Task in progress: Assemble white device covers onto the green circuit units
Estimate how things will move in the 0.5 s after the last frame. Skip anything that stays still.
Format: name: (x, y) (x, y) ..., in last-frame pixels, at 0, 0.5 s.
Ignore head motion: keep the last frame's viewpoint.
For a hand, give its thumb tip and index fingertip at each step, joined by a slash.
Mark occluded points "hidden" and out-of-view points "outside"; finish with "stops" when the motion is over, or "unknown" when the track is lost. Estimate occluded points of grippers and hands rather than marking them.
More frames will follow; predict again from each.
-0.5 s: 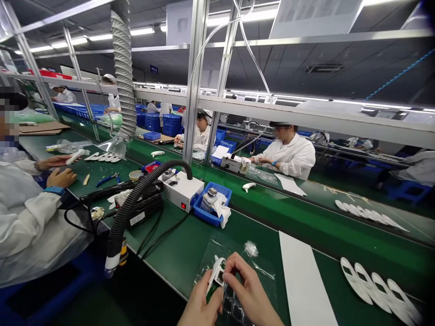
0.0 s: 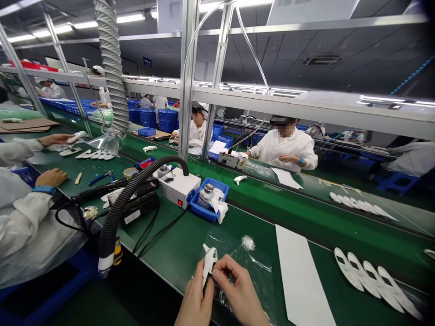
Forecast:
left hand: (212, 274)/(206, 258) (217, 269)/(214, 264)
right hand: (213, 267)/(216, 281) (250, 244)/(248, 252)

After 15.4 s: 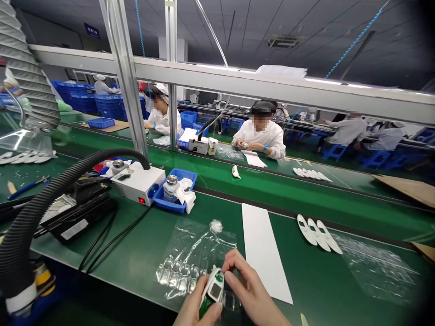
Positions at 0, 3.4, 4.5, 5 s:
white device body with green circuit board: (213, 292) hidden (173, 310) (169, 315)
white device cover: (306, 230) hidden (199, 319) (199, 318)
right hand: (227, 270)/(224, 278) (215, 273)/(213, 281) (202, 286)/(202, 299) (197, 297)/(204, 303)

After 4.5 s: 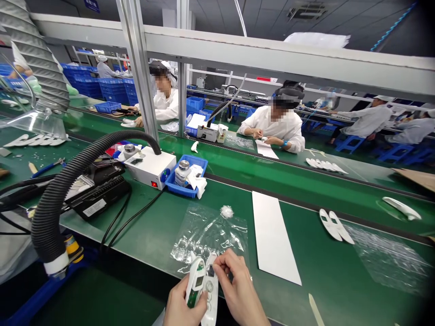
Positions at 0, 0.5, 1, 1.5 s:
white device body with green circuit board: (195, 283) (193, 285) (156, 288) (56, 316)
white device cover: (211, 290) (209, 290) (168, 291) (129, 291)
left hand: (208, 289)/(206, 278) (205, 292)/(205, 280) (157, 285)/(163, 277) (41, 298)/(73, 294)
right hand: (217, 263)/(217, 274) (212, 272)/(219, 278) unknown

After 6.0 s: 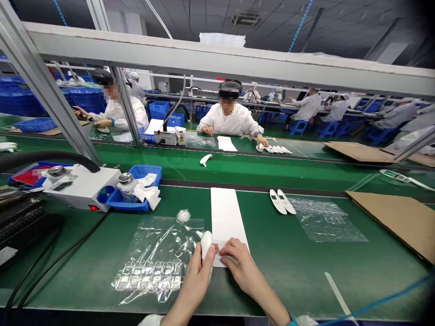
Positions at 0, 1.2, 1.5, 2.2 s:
white device body with green circuit board: (205, 246) (197, 276) (195, 279) (190, 281)
white device cover: (208, 247) (199, 276) (197, 279) (191, 282)
left hand: (213, 245)/(212, 240) (207, 272)/(207, 257) (205, 272)/(207, 261) (195, 266)/(201, 278)
right hand: (224, 256)/(219, 259) (206, 252)/(206, 264) (202, 253)/(203, 265) (198, 254)/(199, 264)

